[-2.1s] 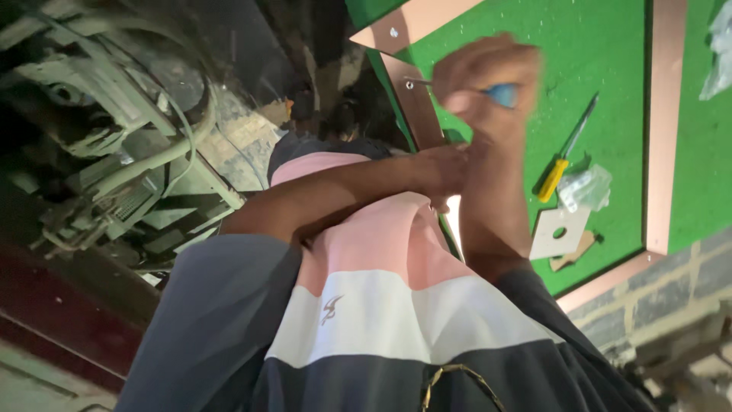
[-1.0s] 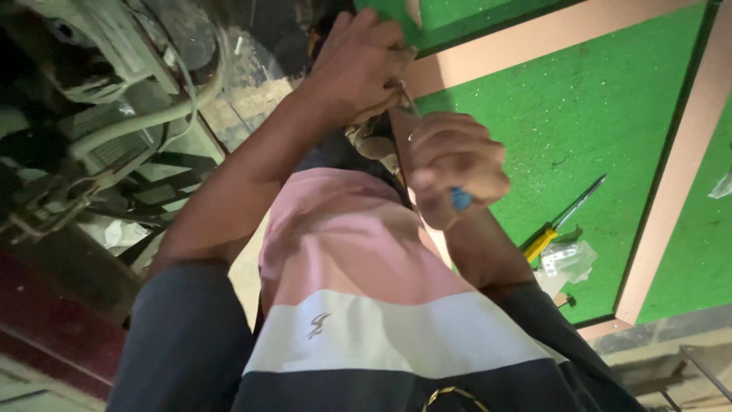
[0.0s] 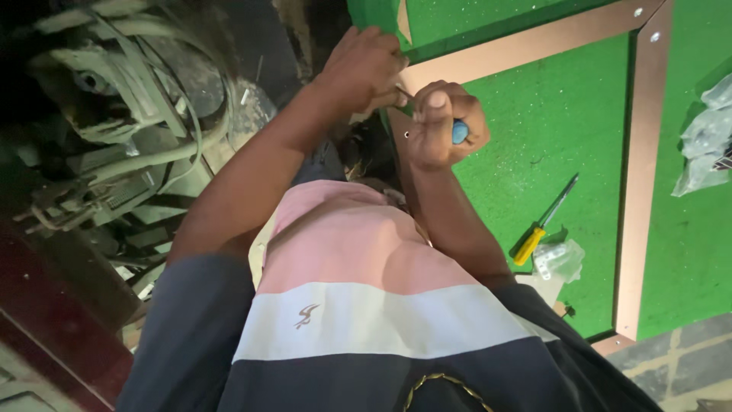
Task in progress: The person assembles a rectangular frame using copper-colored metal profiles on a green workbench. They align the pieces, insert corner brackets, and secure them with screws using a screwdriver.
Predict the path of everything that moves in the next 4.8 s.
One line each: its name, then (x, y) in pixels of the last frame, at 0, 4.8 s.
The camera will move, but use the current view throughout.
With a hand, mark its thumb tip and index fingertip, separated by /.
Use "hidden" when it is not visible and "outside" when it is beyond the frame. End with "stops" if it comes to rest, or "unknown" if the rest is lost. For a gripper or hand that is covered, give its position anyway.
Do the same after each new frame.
left hand: (396, 105)/(398, 73) (559, 152)/(596, 113)

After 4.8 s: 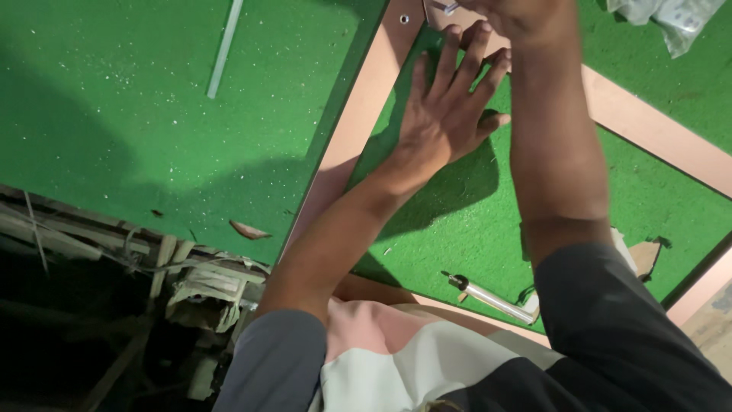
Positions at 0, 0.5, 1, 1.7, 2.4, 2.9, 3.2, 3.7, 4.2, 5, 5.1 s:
blue-handled screwdriver: hidden (507, 7) outside outside stops
clear plastic hardware bag: hidden (577, 232) (577, 232) (577, 232) (577, 232) (577, 232) (577, 232) (577, 232) (577, 232) (569, 217) (590, 239)
left hand: (499, 120)/(500, 56) (490, 104)/(491, 47) (472, 135)/(474, 75) (372, 239)/(361, 225) (422, 301)/(436, 273) (425, 290)/(445, 269) (419, 280)/(439, 259) (387, 245)/(407, 221) (424, 305)/(442, 284) (455, 312)/(456, 290) (470, 313)/(473, 295)

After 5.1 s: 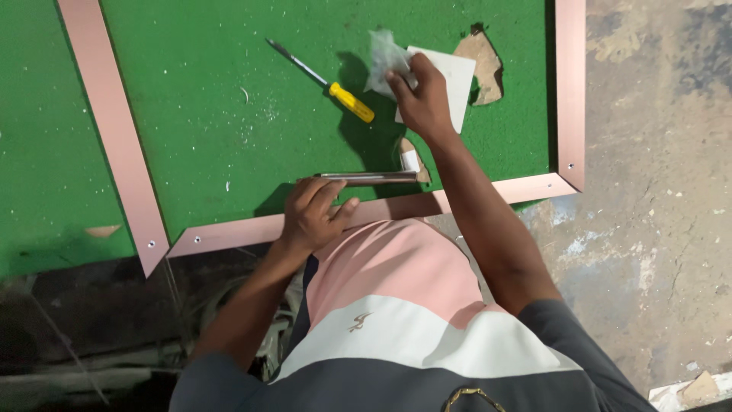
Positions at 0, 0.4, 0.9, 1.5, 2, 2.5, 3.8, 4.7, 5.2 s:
clear plastic hardware bag: (389, 63) (452, 108) (405, 128) (403, 144) (408, 149) (405, 138) (359, 59) (347, 50) (333, 54)
torn scrap of clear plastic: hidden hidden hidden hidden hidden hidden (487, 177) (489, 195) (490, 195)
left hand: (356, 202)/(342, 182) (417, 126)/(409, 144) (403, 124)/(391, 139) (382, 134)/(385, 129) (388, 115)/(384, 116) (412, 68)/(376, 88) (348, 41)/(322, 16) (329, 48)/(321, 47) (310, 49)/(307, 30)
right hand: (388, 72)/(401, 68) (459, 115)/(459, 107) (399, 153)/(405, 135) (399, 144)/(408, 128) (396, 129)/(402, 124) (392, 117)/(395, 115) (505, 176)/(506, 199) (504, 194)/(505, 220) (501, 195)/(500, 210)

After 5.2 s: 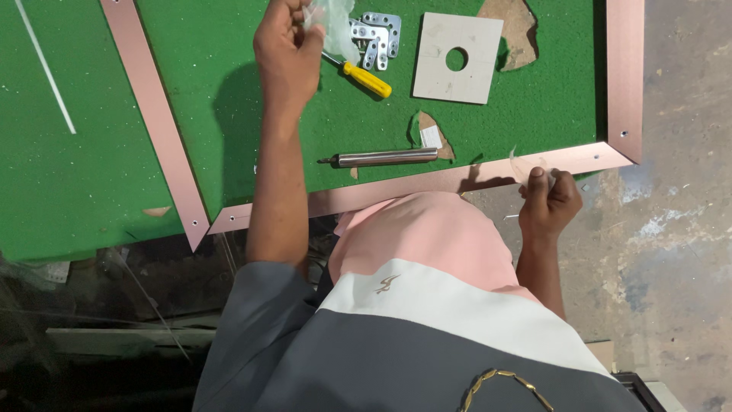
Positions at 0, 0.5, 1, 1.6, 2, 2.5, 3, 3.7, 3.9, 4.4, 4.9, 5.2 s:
clear plastic hardware bag: (333, 25) (338, 41) (467, 171) (553, 270) (553, 270) hidden hidden hidden hidden hidden hidden hidden
torn scrap of clear plastic: (527, 169) (511, 149) hidden hidden hidden hidden hidden hidden hidden hidden hidden hidden
short copper-colored metal profile: (624, 69) (624, 69) (624, 69) (624, 69) (624, 69) (665, 9) outside (669, 136) (665, 137) (661, 138) (660, 143) (658, 151)
L-shaped metal corner bracket: hidden hidden hidden hidden hidden (369, 40) (389, 41) (524, 181) (527, 182) (528, 186) (531, 198) (525, 199)
left hand: (321, 23)/(316, 3) (327, 56)/(314, 10) (469, 153)/(483, 114) (371, 31)/(363, 2) (384, 35)/(380, 22) (372, 33)/(373, 12) (383, 52)/(381, 39) (508, 183)/(505, 181) (511, 184)/(514, 179) (510, 191)/(516, 183) (518, 212)/(529, 188) (516, 221)/(541, 162)
right hand: (540, 169)/(539, 186) (522, 150)/(526, 159) (477, 124)/(481, 101) (585, 232)/(613, 221) (534, 199)/(554, 185) (574, 100)/(607, 83) (604, 62)/(617, 73) outside/(706, 95) outside/(707, 98) outside/(697, 100) (716, 127)/(675, 103) (668, 124)/(620, 104)

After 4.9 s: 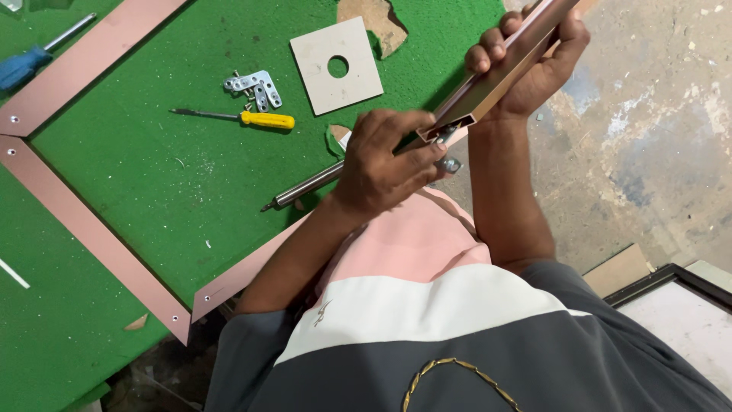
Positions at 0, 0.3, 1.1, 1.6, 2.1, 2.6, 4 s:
short copper-colored metal profile: (511, 59) (492, 71) (422, 81) (409, 86) (370, 109) (357, 118) (355, 111)
L-shaped metal corner bracket: (447, 154) (447, 158) (344, 171) (338, 169) (269, 196) (239, 194) (228, 184)
L-shaped metal corner bracket: hidden hidden hidden (255, 72) (439, 2) (491, 33) (484, 29)
left hand: (445, 172)/(439, 148) (447, 181)/(445, 119) (354, 173)/(346, 152) (350, 164)/(334, 152) (289, 188)/(276, 176) (262, 188)/(249, 174) (257, 175)/(241, 169)
right hand: (577, 18)/(533, 15) (538, 35)/(489, 37) (414, 99)/(424, 110) (273, 72)/(265, 63) (454, 2)/outside (507, 35)/(510, 25) (477, 66)/(477, 33)

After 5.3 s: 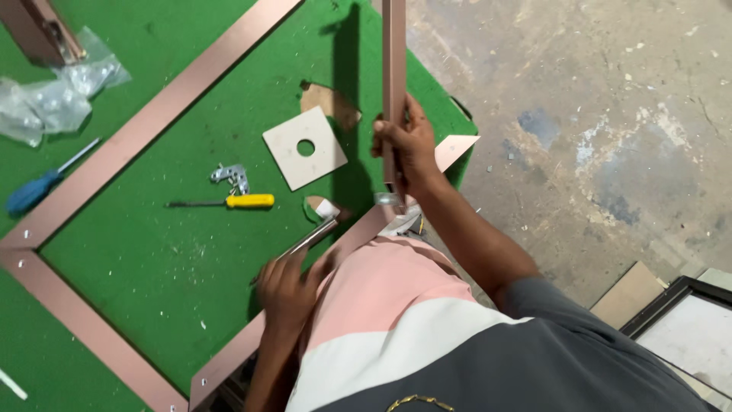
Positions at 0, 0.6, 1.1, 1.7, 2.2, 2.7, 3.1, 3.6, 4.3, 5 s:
short copper-colored metal profile: (395, 86) (464, 111) (453, 118) (438, 101) (416, 78) (410, 71) (405, 69) (392, 74) (380, 55) (375, 49)
L-shaped metal corner bracket: (388, 200) (453, 148) (451, 144) (453, 147) (455, 143) (456, 145) (454, 145) (454, 146) hidden hidden
long copper-colored metal profile: (160, 114) (160, 114) (160, 114) (160, 114) (160, 114) (160, 114) (160, 114) (160, 114) (160, 114) (140, 104)
long copper-colored metal profile: (332, 261) (346, 249) (342, 253) (344, 252) (343, 251) (344, 254) (344, 253) (338, 258) (309, 248) (309, 248)
left hand: (323, 259)/(304, 249) (297, 313)/(274, 293) (287, 321)/(264, 303) (288, 322)/(264, 304) (291, 320)/(267, 301) (292, 320)/(268, 300) (291, 317)/(267, 300) (294, 317)/(269, 300) (230, 148)/(194, 130) (234, 78)/(200, 62)
right hand: (378, 125)/(389, 90) (450, 90)/(459, 89) (433, 98)/(438, 98) (428, 106)/(432, 92) (424, 106)/(422, 71) (423, 111)/(422, 69) (419, 113)/(415, 70) (414, 118)/(409, 69) (414, 117)/(414, 75) (396, 95)/(409, 73)

